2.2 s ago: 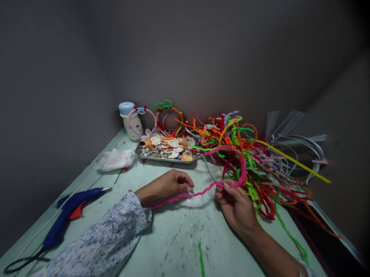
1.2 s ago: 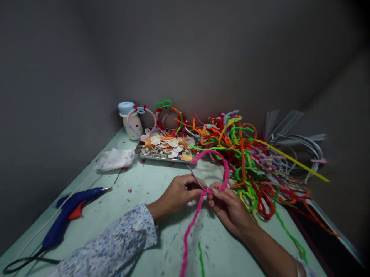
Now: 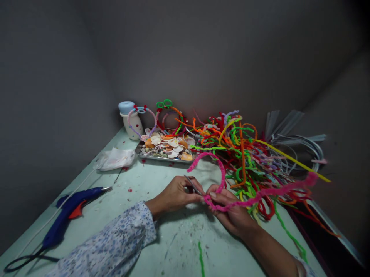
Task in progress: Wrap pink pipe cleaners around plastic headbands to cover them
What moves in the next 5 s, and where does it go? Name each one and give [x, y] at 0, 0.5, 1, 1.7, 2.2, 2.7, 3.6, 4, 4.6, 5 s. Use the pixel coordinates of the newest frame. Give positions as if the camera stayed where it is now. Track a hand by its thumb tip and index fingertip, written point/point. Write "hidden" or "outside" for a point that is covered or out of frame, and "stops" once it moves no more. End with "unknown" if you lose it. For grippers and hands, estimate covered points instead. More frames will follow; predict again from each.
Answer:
headband wrapped with pink pipe cleaner: [222, 169] [224, 168] [228, 167] [231, 167] [233, 166] [234, 167] [233, 168] [232, 170] [230, 169] [220, 172]
left hand: [208, 198]/[205, 197] [206, 197]/[204, 196] [208, 194]/[205, 193] [208, 194]/[203, 195] [208, 190]/[203, 190] [206, 189]/[203, 190] [203, 189]/[201, 190] [201, 188]/[199, 191] [192, 175]/[188, 169] [209, 193]/[208, 171]
right hand: [210, 194]/[211, 195] [210, 195]/[210, 195] [211, 192]/[211, 194] [209, 192]/[209, 192] [210, 190]/[210, 191] [209, 189]/[208, 192] [207, 191]/[205, 192] [206, 191]/[204, 192] [206, 189]/[205, 191] [204, 196]/[200, 197]

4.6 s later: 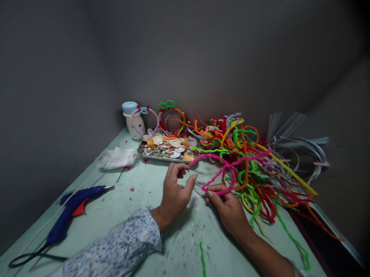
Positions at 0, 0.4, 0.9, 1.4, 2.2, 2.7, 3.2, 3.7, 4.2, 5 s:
headband wrapped with pink pipe cleaner: [232, 171] [222, 174] [235, 171] [247, 168] [235, 170] [242, 174] [241, 171] [233, 173] [232, 170] [238, 166]
left hand: [194, 176]/[190, 170] [211, 194]/[211, 173] [211, 194]/[219, 184] [218, 202]/[223, 197] [213, 177]/[221, 163] [232, 175]/[236, 175] [206, 196]/[217, 191] [210, 198]/[218, 193] [212, 199]/[217, 198] [191, 160]/[190, 162]
right hand: [208, 190]/[207, 192] [206, 197]/[202, 198] [210, 193]/[207, 192] [217, 189]/[214, 187] [212, 192]/[208, 192] [213, 191]/[209, 191] [213, 191]/[212, 192] [210, 194]/[209, 196] [211, 193]/[210, 195] [217, 190]/[216, 193]

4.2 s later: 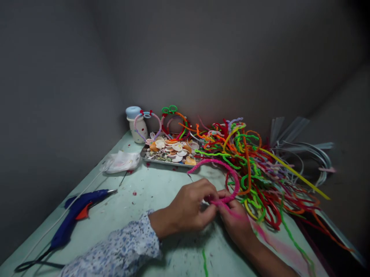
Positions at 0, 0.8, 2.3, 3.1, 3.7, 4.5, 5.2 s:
headband wrapped with pink pipe cleaner: [235, 176] [241, 172] [237, 175] [233, 185] [237, 194] [234, 207] [234, 218]
left hand: [215, 205]/[220, 204] [193, 165]/[193, 167] [210, 196]/[206, 195] [203, 198]/[203, 197] [208, 198]/[203, 198] [210, 197]/[204, 198] [206, 195]/[201, 200]
right hand: [213, 198]/[212, 201] [220, 196]/[218, 199] [215, 197]/[213, 200] [213, 200]/[209, 203] [214, 205]/[210, 203] [216, 203]/[214, 199] [214, 206]/[212, 203]

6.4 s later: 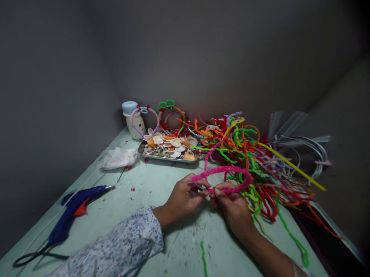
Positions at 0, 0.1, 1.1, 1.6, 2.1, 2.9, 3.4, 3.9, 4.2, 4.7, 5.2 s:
headband wrapped with pink pipe cleaner: [244, 173] [245, 174] [245, 184] [245, 187] [244, 187] [243, 235] [244, 231] [240, 233] [240, 233] [246, 199] [256, 180]
left hand: [208, 193]/[210, 187] [208, 192]/[209, 187] [206, 189]/[206, 187] [207, 189]/[208, 188] [206, 188]/[203, 190] [205, 188]/[206, 190] [203, 187]/[206, 189] [204, 187]/[205, 190] [204, 186]/[206, 189] [204, 186]/[202, 182] [210, 186]/[212, 186]

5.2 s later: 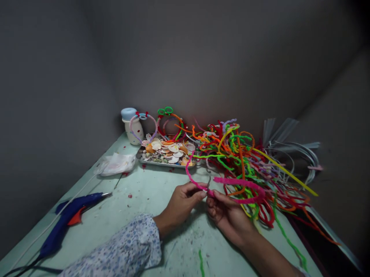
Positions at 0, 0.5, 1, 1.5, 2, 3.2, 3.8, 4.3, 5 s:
headband wrapped with pink pipe cleaner: [251, 186] [237, 171] [227, 165] [223, 166] [219, 167] [228, 165] [229, 165] [229, 167] [230, 168]
left hand: [207, 192]/[210, 192] [196, 179]/[194, 184] [193, 178]/[191, 178] [195, 180]/[193, 173] [197, 182]/[201, 185] [197, 181]/[198, 185] stops
right hand: [214, 192]/[212, 195] [203, 191]/[203, 187] [200, 183]/[200, 183] [203, 184]/[205, 185] [202, 186]/[205, 188] [202, 187]/[202, 188] stops

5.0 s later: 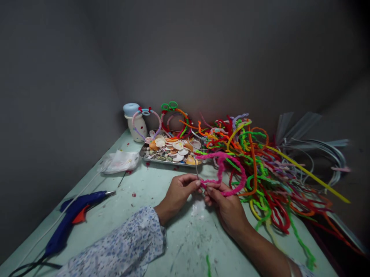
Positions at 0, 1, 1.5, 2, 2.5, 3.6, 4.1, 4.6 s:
headband wrapped with pink pipe cleaner: [242, 169] [241, 172] [239, 171] [232, 173] [228, 175] [229, 173] [232, 169] [237, 167]
left hand: [204, 182]/[204, 184] [203, 182]/[202, 186] [203, 182]/[202, 183] [197, 178]/[195, 170] [199, 179]/[200, 179] [182, 162]/[182, 165] [184, 167]/[187, 166] [201, 184]/[200, 186]
right hand: [207, 187]/[207, 187] [206, 186]/[207, 187] [204, 186]/[206, 188] [202, 188]/[204, 190] [200, 190]/[202, 192] [201, 190]/[203, 193] [204, 190]/[204, 192] [206, 186]/[207, 189]

